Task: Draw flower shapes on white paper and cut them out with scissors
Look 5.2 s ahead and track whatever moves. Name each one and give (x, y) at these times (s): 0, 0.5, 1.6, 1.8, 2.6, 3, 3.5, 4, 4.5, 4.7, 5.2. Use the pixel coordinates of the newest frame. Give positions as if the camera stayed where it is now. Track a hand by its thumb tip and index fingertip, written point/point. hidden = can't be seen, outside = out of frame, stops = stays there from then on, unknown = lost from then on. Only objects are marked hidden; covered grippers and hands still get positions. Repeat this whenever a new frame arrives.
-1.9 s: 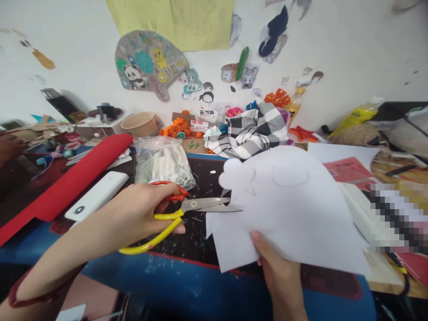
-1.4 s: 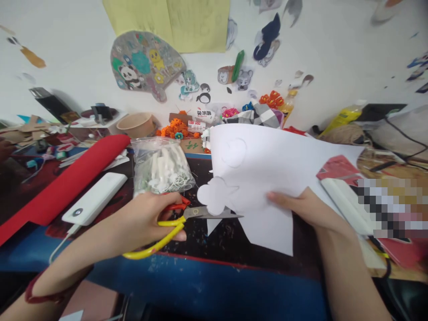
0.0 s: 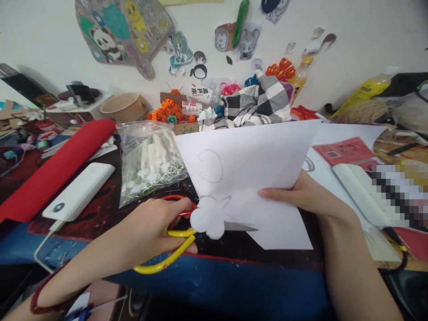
scissors with yellow and red handles: (195, 226) (195, 226) (196, 227) (196, 227) (197, 227) (197, 227) (197, 228) (197, 228) (196, 228) (194, 224) (180, 220)
white paper sheet with flower drawings: (249, 181) (252, 181) (248, 179) (251, 180) (252, 178) (252, 179) (251, 179) (251, 178) (250, 177) (255, 173) (276, 178)
left hand: (196, 241)/(185, 227) (195, 245)/(190, 222) (194, 247)/(190, 227) (194, 245)/(191, 224) (194, 241)/(189, 222) (195, 244)/(188, 224) (193, 241)/(186, 227) (195, 241)/(185, 230) (191, 234)/(182, 233) (190, 236)/(181, 231) (183, 236)/(163, 237)
right hand: (261, 192)/(253, 170) (262, 193)/(255, 165) (261, 192)/(256, 165) (262, 193)/(257, 166) (263, 195)/(255, 169) (262, 196)/(255, 169) (263, 196)/(257, 169) (264, 196)/(257, 168) (264, 192)/(259, 166) (265, 188)/(262, 162) (256, 199)/(275, 172)

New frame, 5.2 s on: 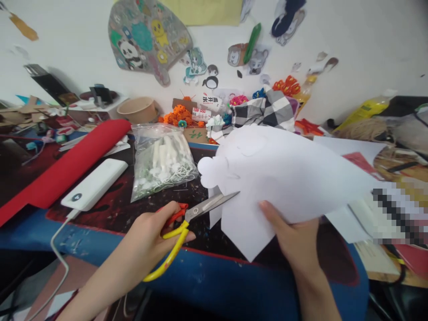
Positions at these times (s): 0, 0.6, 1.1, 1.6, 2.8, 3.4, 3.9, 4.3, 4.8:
scissors with yellow and red handles: (190, 216) (179, 227) (188, 231) (184, 233) (187, 236) (188, 236) (188, 236) (190, 237) (193, 239)
white paper sheet with flower drawings: (281, 183) (281, 210) (281, 229) (282, 231) (289, 242) stops
left hand: (193, 231)/(174, 230) (168, 249)/(166, 232) (188, 245)/(173, 241) (188, 247)/(177, 237) (189, 249)/(176, 251) (187, 251)/(177, 251) (190, 247)/(178, 253) (189, 255)/(175, 258) (194, 254)/(177, 261)
right hand: (261, 201)/(280, 178) (243, 230)/(266, 208) (241, 240)/(262, 237) (241, 245)/(262, 239) (235, 249)/(269, 243) (236, 249)/(271, 242) (236, 250)/(268, 241) (237, 250)/(275, 245) unknown

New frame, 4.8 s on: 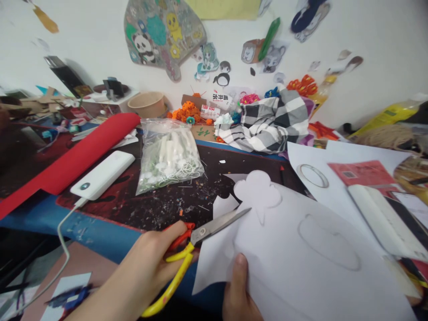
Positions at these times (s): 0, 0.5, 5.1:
left hand: (196, 252)/(178, 258) (196, 252)/(178, 257) (197, 259)/(184, 266)

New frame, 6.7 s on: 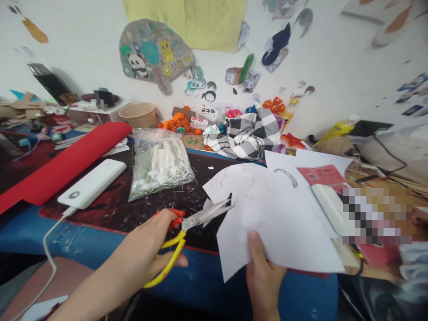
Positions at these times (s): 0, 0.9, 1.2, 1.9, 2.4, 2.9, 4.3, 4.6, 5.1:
scissors with yellow and red handles: (187, 225) (210, 145) (196, 140) (194, 147) (203, 154) (205, 156) (201, 155) (193, 147) (195, 151)
white paper sheet with flower drawings: (274, 218) (277, 158) (252, 148) (244, 152) (251, 157) (251, 163) (251, 158) (254, 161) (238, 162)
left hand: (181, 250)/(178, 228) (218, 160)/(208, 157) (206, 150)/(197, 150) (207, 152)/(195, 155) (215, 162)/(201, 161) (213, 163)/(201, 162) (213, 163)/(200, 162) (203, 154)/(191, 156) (211, 162)/(198, 161)
right hand: (252, 233)/(272, 221) (243, 185)/(249, 174) (239, 165)/(247, 152) (241, 171)/(251, 156) (242, 174)/(250, 161) (245, 173)/(253, 160) (245, 172)/(254, 159) (244, 173)/(251, 162) (245, 177)/(244, 165)

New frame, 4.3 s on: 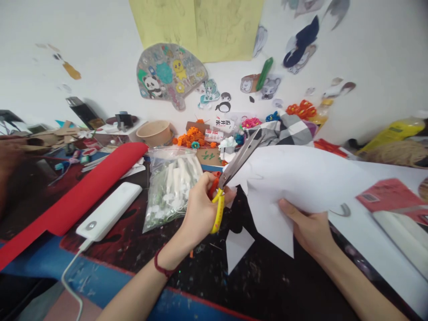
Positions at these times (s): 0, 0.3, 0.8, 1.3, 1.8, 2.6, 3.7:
scissors with yellow and red handles: (222, 182) (212, 172) (214, 177) (219, 182) (206, 179) (209, 176) (213, 200)
white paper sheet with flower drawings: (288, 185) (289, 185) (268, 188) (248, 174) (224, 161) (232, 168) (239, 164)
left hand: (237, 193)/(220, 191) (224, 181)/(210, 183) (235, 192)/(218, 188) (244, 198)/(224, 191) (231, 188)/(217, 187) (213, 186)/(206, 179) (219, 210)/(205, 210)
right hand: (279, 201)/(289, 182) (278, 202)/(284, 186) (280, 208)/(275, 189) (284, 213)/(284, 219) (235, 198)/(240, 197) (258, 183)/(257, 184) (268, 183)/(270, 192)

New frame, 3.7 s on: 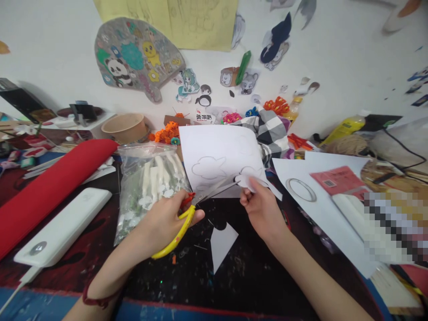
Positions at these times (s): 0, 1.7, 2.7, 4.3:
scissors with yellow and red handles: (195, 200) (189, 200) (192, 207) (203, 143)
white paper sheet with flower drawings: (221, 160) (222, 126) (257, 149) (253, 214)
left hand: (202, 210)/(187, 211) (196, 213)/(190, 203) (192, 224)/(189, 200) (203, 185)/(197, 171)
right hand: (249, 178)/(251, 187) (224, 165)/(227, 168) (247, 184)/(249, 192) (277, 166)/(246, 171)

